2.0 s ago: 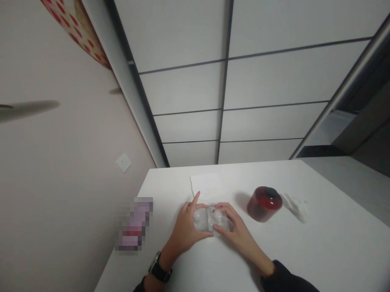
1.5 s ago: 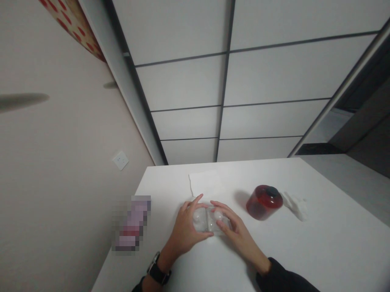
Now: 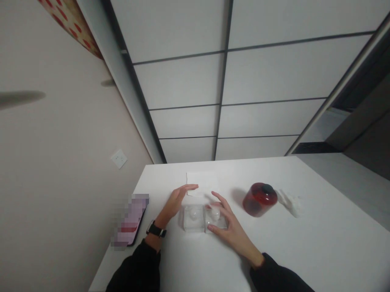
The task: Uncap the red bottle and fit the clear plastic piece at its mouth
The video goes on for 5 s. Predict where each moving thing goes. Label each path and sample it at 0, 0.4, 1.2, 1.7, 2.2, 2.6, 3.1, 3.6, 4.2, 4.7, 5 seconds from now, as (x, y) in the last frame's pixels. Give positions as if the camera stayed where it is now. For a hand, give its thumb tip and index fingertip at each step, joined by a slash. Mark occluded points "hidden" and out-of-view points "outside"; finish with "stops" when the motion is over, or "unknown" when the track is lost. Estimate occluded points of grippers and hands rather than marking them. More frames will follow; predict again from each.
white pump head with tube: (215, 213) (216, 214) (226, 210) (226, 185) (211, 177) stops
white pump head with tube: (194, 213) (194, 213) (194, 213) (194, 213) (194, 213) (194, 213) (192, 216) (194, 215) (194, 213) (189, 192) (192, 174)
left hand: (186, 187)/(199, 188) (210, 236)/(202, 193) (207, 235)/(201, 190) (210, 241)/(198, 189) (197, 216)/(195, 191) (197, 223)/(198, 208) (199, 220)/(197, 216) (190, 223)/(180, 194) (196, 220)/(189, 192) (193, 199)/(189, 187) (194, 175)/(192, 170)
right hand: (206, 225)/(207, 210) (211, 220)/(206, 208) (223, 214)/(224, 205) (224, 190)/(223, 183) (209, 177)/(213, 178) (210, 195)/(209, 190) (197, 231)/(197, 209) stops

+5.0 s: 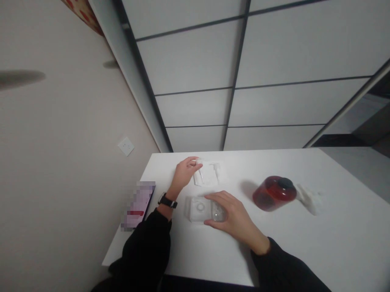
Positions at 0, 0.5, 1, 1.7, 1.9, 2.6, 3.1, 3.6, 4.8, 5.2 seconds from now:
clear square plastic bottle: (199, 208) (199, 208) (199, 208) (199, 208) (199, 208) hidden hidden hidden (190, 223) (201, 240)
dark red bottle: (274, 193) (274, 193) (269, 194) (256, 209) (260, 209) (256, 206) (255, 204) (255, 205) (244, 240) (240, 238)
small black bottle cap: (285, 183) (285, 183) (277, 183) hidden hidden (259, 165) (251, 175) (250, 178) stops
left hand: (201, 165)/(199, 160) (201, 172)/(200, 163) (214, 220)/(213, 197) (271, 205)/(275, 204) (278, 213)/(267, 200) (260, 174)/(265, 168) (258, 179)/(255, 176) (251, 171)/(259, 161) (193, 236)/(186, 205) (203, 252)/(198, 210)
right hand: (205, 222)/(204, 199) (206, 229)/(208, 194) (257, 192)/(270, 176) (244, 212)/(251, 189) (245, 213)/(252, 190) (246, 214)/(252, 188) (244, 215)/(252, 189) (244, 215)/(252, 189) (236, 263)/(241, 218) (234, 266)/(241, 217)

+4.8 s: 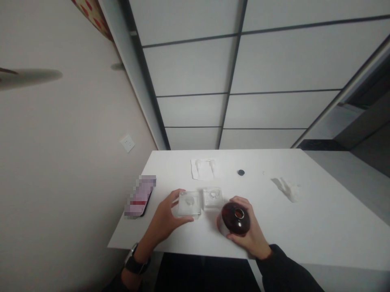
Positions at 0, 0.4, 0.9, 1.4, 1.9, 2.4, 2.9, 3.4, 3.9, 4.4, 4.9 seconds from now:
clear square plastic bottle: (190, 204) (206, 213) (221, 213) (230, 211) (237, 209) (237, 210) (237, 209) (236, 208) (236, 209) (235, 206) (238, 206)
left hand: (191, 218)/(185, 193) (200, 227)/(196, 193) (207, 227)/(205, 190) (213, 227)/(213, 192) (216, 225)/(221, 190) (216, 225)/(225, 191) (217, 225)/(227, 192) (214, 226)/(223, 191) (215, 229)/(224, 191) (216, 229)/(223, 195) (218, 228)/(226, 196)

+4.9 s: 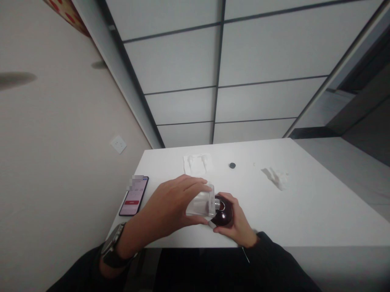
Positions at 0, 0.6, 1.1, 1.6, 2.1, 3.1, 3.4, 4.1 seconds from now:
clear square plastic bottle: (200, 202) (201, 202) (202, 202) (203, 202) (206, 202) (209, 202) (211, 201) (217, 202)
left hand: (204, 222)/(210, 191) (204, 222)/(211, 193) (206, 220)/(212, 192) (205, 219)/(214, 195) (208, 220)/(219, 195) (212, 219)/(221, 199) (213, 220)/(222, 201) (218, 218)/(228, 203)

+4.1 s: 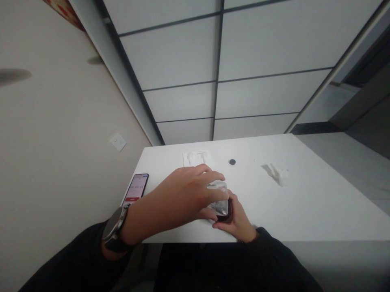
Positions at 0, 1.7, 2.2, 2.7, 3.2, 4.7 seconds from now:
clear square plastic bottle: (216, 199) hidden hidden hidden (184, 199) (174, 181)
clear square plastic bottle: hidden hidden hidden hidden (203, 188) (192, 203)
dark red bottle: (226, 211) hidden hidden (228, 215) (219, 207) (228, 208)

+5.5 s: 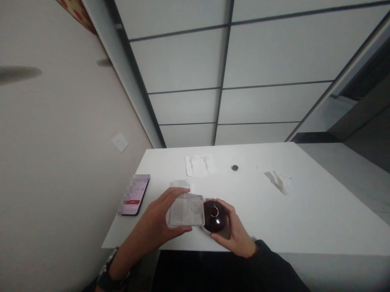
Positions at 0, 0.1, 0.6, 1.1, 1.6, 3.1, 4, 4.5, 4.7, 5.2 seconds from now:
clear square plastic bottle: (186, 211) (186, 210) (189, 209) (188, 208) (189, 207) (190, 207) (192, 207) stops
left hand: (187, 225)/(189, 193) (188, 225)/(191, 191) (191, 225)/(195, 190) (192, 227)/(198, 191) (191, 226)/(201, 191) (191, 224)/(201, 191) (193, 223)/(204, 190) (194, 223)/(205, 190) (194, 221)/(205, 191) (195, 224)/(203, 195)

